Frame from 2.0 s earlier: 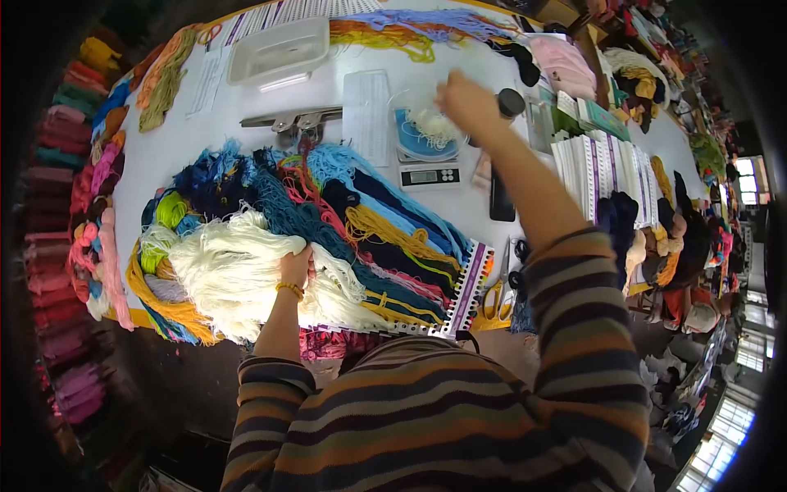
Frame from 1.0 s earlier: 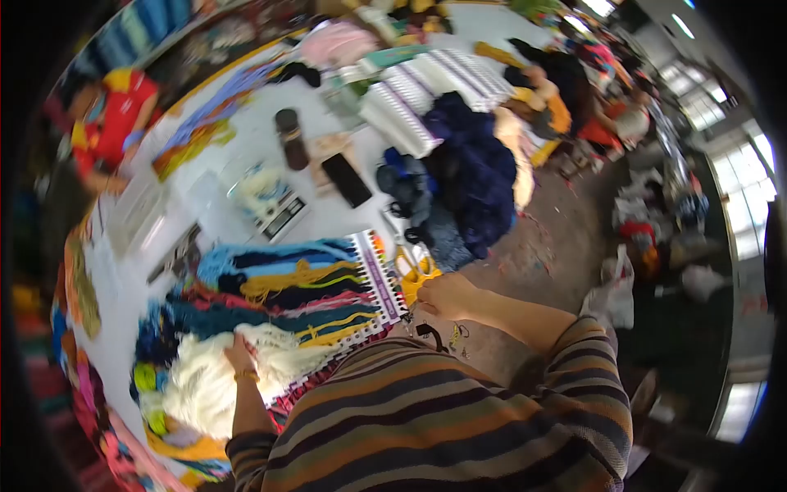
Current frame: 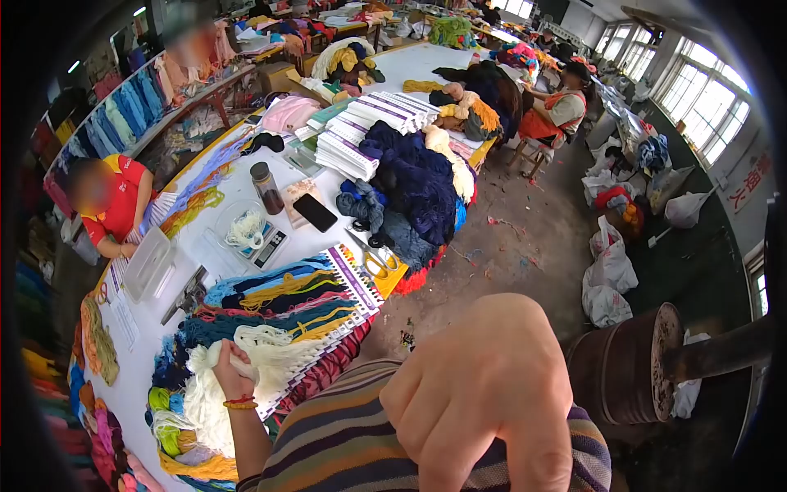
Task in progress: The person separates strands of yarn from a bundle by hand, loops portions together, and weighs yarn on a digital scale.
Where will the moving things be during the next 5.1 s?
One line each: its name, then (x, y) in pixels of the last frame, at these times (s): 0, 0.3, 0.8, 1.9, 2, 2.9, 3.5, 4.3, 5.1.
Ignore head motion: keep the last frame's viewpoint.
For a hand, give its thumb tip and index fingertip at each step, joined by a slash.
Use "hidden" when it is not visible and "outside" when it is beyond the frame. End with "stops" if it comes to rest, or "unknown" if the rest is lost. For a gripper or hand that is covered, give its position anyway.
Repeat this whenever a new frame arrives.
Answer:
large white yarn bundle: (240, 375) (258, 381) (259, 381) (212, 375) (211, 373) (207, 383) (201, 382) (221, 372) (223, 372)
left hand: (223, 339)/(230, 346) (225, 355)/(234, 360) (240, 347)/(246, 350) (239, 322)/(251, 310) (236, 318)/(249, 306) (225, 329)/(235, 321) (220, 341)/(230, 338) (237, 337)/(247, 335) (268, 334)/(276, 325)
right hand: outside (702, 394)/(717, 412) (686, 352)/(702, 363) (257, 329)/(257, 329) (255, 331)/(256, 328) (246, 330)/(248, 333) (238, 348)/(231, 342) (252, 378)/(234, 395) (277, 343)/(273, 336)

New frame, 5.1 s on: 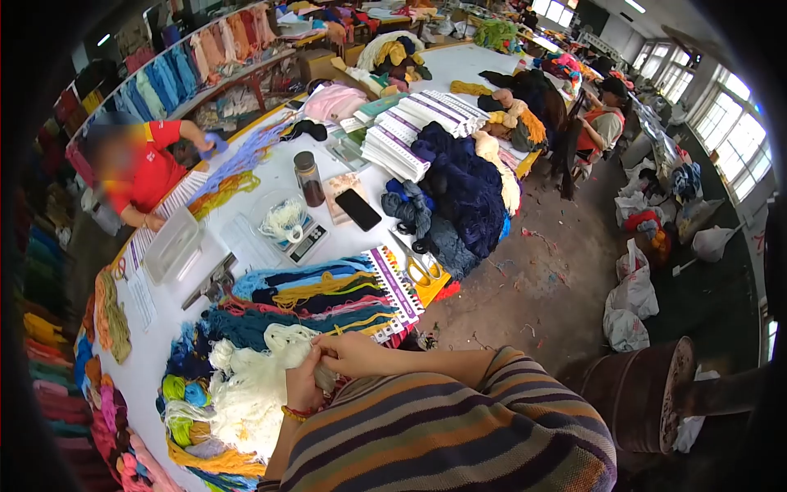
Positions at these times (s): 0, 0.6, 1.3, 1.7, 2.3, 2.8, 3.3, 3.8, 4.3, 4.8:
left hand: (314, 346)/(324, 336) (328, 353)/(336, 344) (321, 348)/(329, 340) (319, 344)/(329, 336) (321, 345)/(329, 338) (315, 354)/(321, 345) (315, 360)/(322, 351) stops
right hand: (324, 357)/(319, 347) (333, 365)/(327, 353) (341, 373)/(340, 367) (339, 365)/(340, 359) (341, 363)/(341, 356) (332, 369)/(335, 361) (337, 378)/(331, 372) stops

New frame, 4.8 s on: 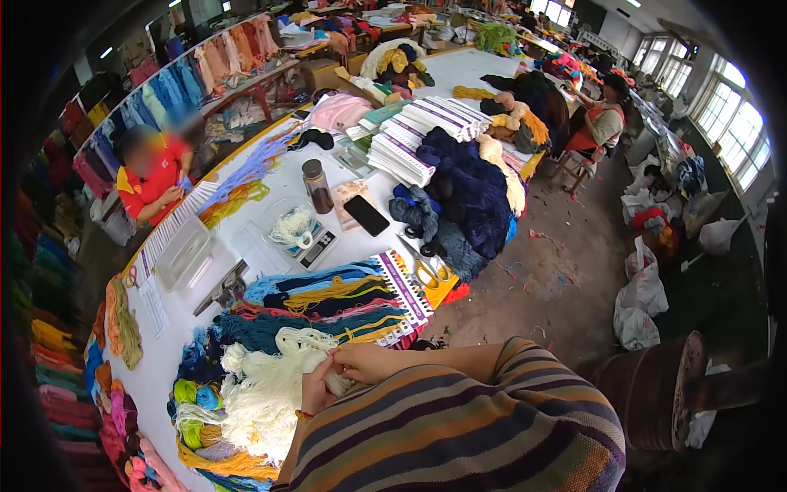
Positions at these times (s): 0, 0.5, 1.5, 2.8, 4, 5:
large white yarn bundle: (271, 389) (265, 386) (246, 355) (245, 379) (268, 388) (262, 386)
left hand: (328, 356)/(337, 348) (327, 356)/(334, 348) (273, 331)/(283, 324) (281, 339)/(284, 329) (285, 345)/(291, 355) (284, 345)/(289, 353)
right hand: (347, 374)/(343, 369) (343, 372)/(338, 367) (302, 268)/(302, 265) (297, 338)/(305, 342) (260, 48)/(274, 38) (228, 139)/(231, 132)

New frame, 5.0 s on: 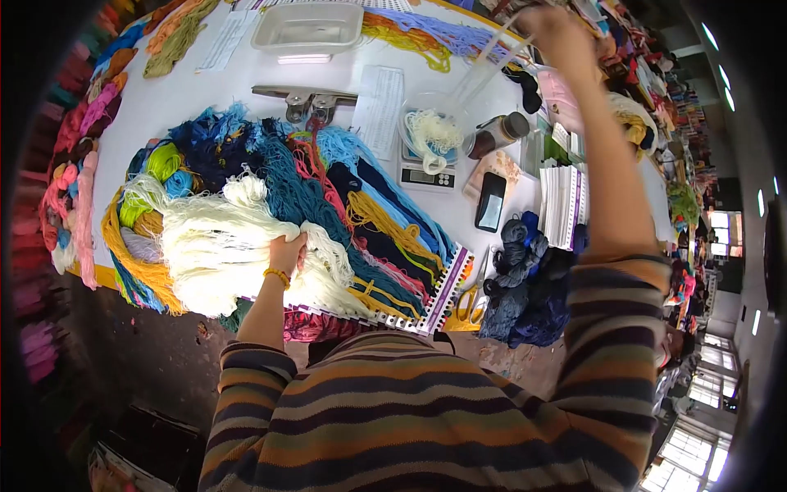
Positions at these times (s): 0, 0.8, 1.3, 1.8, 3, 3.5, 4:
large white yarn bundle: (243, 248) (246, 251) (251, 246) (250, 245) (238, 351) (240, 331) (241, 316)
small bunch of white yarn: (433, 135) (433, 135) (432, 135) (433, 135) (383, 302) (384, 288) (387, 277)
left hand: (305, 233)/(303, 245) (305, 233)/(303, 246) (303, 234)/(302, 243) (303, 234)/(303, 243) (370, 350)/(375, 356) (364, 322)/(364, 330) (366, 317)/(370, 312)
right hand: (528, 20)/(534, 17) (452, 181)/(454, 162) (440, 174)/(442, 146) (443, 168)/(441, 161) (382, 339)/(364, 345) (381, 327)/(370, 333) (373, 320)/(373, 320)

